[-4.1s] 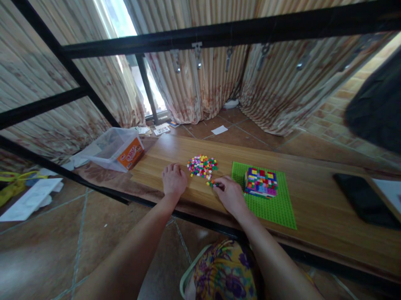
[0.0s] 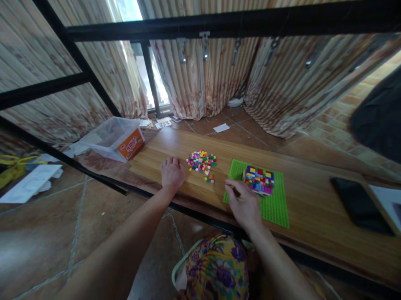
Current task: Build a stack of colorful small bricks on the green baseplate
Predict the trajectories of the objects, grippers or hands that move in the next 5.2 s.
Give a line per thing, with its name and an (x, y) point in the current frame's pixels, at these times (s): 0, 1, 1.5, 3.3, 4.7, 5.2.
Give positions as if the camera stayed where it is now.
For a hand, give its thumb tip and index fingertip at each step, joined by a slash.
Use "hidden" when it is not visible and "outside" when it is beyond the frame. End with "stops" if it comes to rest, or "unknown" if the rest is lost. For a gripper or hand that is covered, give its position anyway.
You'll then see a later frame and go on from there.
small orange brick: (212, 178) (212, 178) (212, 178) (212, 178) (216, 177) (256, 179)
right hand: (229, 186)/(224, 183) (227, 186)/(223, 188) (267, 183)/(263, 184) unknown

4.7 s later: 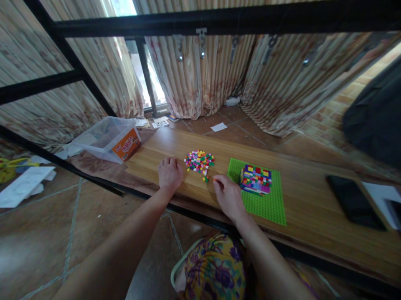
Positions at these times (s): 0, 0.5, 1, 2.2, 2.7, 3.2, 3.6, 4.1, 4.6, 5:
small orange brick: (214, 178) (254, 178) (257, 180) hidden hidden hidden hidden hidden hidden hidden
right hand: (216, 182)/(210, 181) (256, 183)/(253, 179) (261, 182)/(255, 183) (260, 179)/(262, 175) (263, 179)/(262, 176) unknown

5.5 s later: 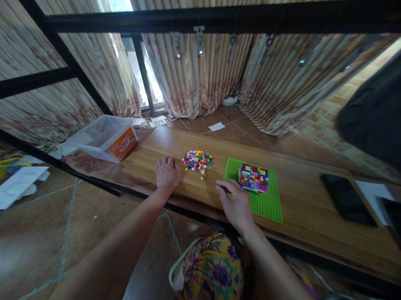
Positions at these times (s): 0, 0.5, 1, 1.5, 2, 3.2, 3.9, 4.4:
small green brick: (217, 183) (254, 179) (248, 180) (251, 181) hidden hidden hidden hidden
right hand: (218, 186)/(214, 184) (257, 184)/(252, 181) (251, 182)/(245, 181) (254, 182)/(251, 183) (252, 186)/(247, 183) (231, 185)/(226, 181) (206, 178)/(203, 180) (249, 183)/(245, 182)

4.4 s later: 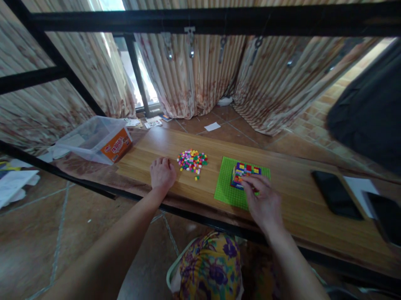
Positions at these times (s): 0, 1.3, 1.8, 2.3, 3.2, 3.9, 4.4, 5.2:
right hand: (243, 182)/(239, 181) (247, 181)/(242, 184) (253, 180)/(250, 180) (208, 186)/(204, 183) (205, 184)/(201, 185) (250, 184)/(246, 185) stops

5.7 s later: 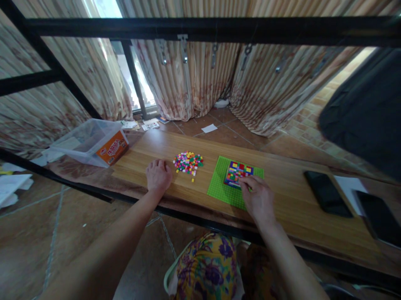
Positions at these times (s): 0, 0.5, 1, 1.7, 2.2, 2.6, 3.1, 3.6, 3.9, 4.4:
left hand: (167, 166)/(166, 163) (166, 166)/(166, 162) (165, 165)/(164, 162) (164, 165)/(163, 162) (164, 166)/(164, 162) (236, 172)/(230, 165) (241, 174)/(230, 164) (241, 175)/(230, 164) (227, 166)/(222, 156) (180, 148)/(185, 148)
right hand: (241, 180)/(237, 183) (261, 175)/(258, 173) (243, 168)/(242, 162) (239, 170)/(235, 164) (247, 167)/(241, 166) unknown

